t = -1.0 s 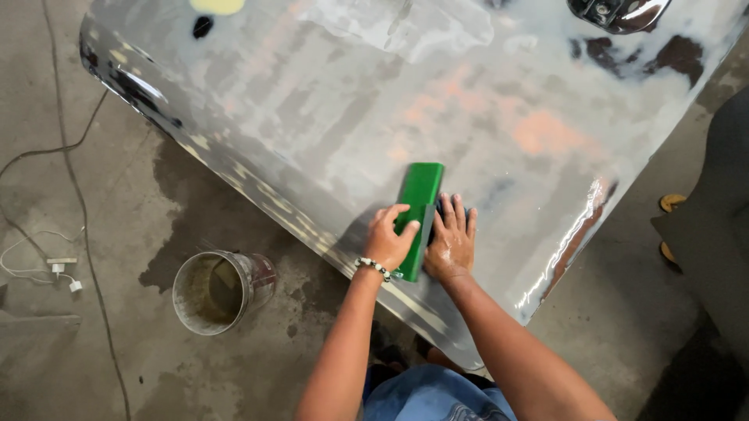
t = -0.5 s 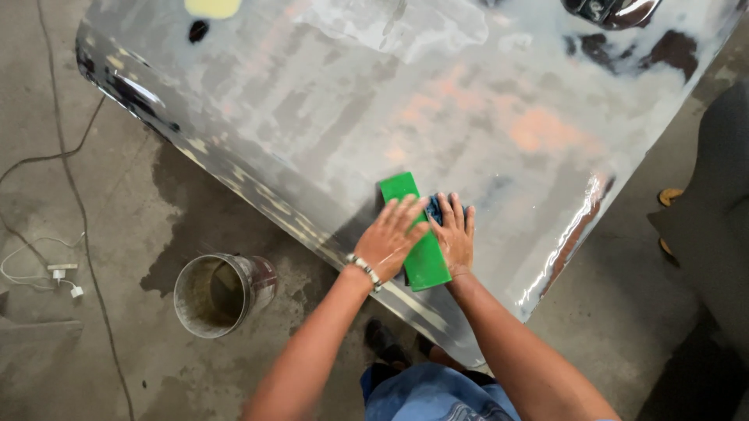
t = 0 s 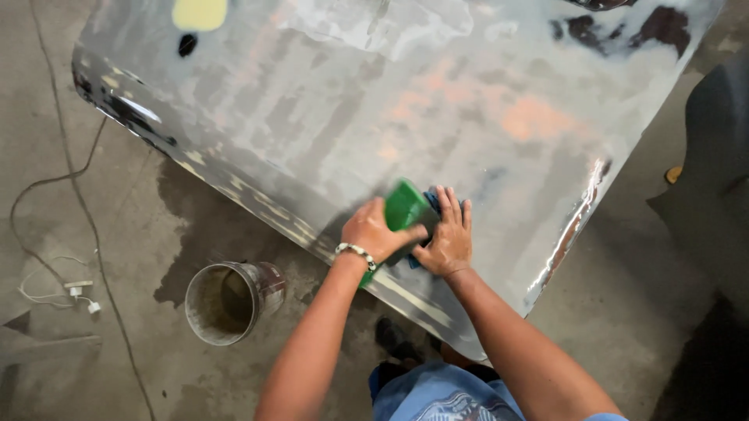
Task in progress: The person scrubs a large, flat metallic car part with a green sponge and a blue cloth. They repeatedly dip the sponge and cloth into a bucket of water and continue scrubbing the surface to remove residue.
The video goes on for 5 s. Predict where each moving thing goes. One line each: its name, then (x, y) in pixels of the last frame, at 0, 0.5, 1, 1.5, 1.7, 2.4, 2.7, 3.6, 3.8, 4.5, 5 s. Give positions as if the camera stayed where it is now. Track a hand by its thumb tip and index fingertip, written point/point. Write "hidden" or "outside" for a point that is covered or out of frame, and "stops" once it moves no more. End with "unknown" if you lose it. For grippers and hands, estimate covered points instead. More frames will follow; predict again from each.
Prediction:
green sanding block with dark sandpaper: (392, 228) (379, 230) (373, 237) (378, 237) (387, 232) (389, 229) (390, 225) (414, 241) (414, 242) (380, 252) (373, 276)
left hand: (422, 242)/(388, 211) (412, 219)/(373, 200) (382, 218)/(368, 206) (395, 220)/(369, 204) (409, 221)/(379, 203) (418, 224)/(382, 197) (417, 230)/(377, 195) (422, 223)/(412, 205) (421, 224)/(412, 207) (402, 245)/(377, 213) (397, 266)/(376, 234)
right hand: (410, 239)/(421, 206) (416, 230)/(422, 219) (425, 221)/(427, 213) (426, 219)/(428, 210) (426, 219)/(429, 210) (430, 221)/(427, 213) (431, 224)/(421, 204) (424, 226)/(421, 211) (424, 225)/(423, 204) (427, 226)/(428, 198) (419, 230)/(423, 203)

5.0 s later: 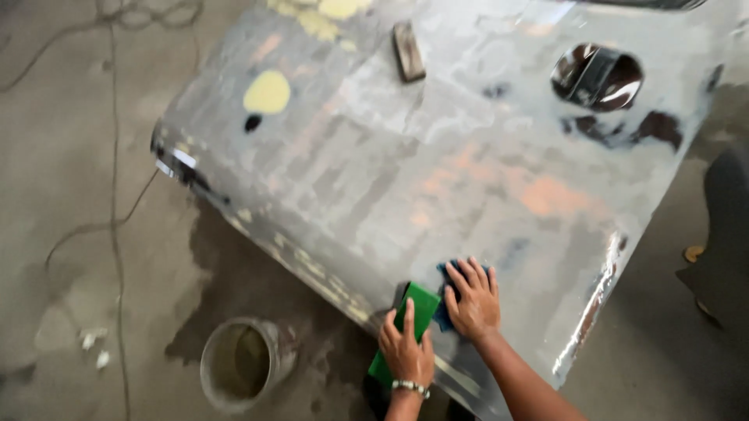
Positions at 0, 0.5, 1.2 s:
green sanding block with dark sandpaper: (405, 332) (364, 331) (341, 303)
blue cloth: (456, 292) (442, 298) (388, 279)
left hand: (426, 323)/(407, 292) (385, 333)/(366, 298) (363, 304)/(346, 272)
right hand: (447, 288)/(449, 263) (426, 294)/(438, 268) (379, 271)/(389, 247)

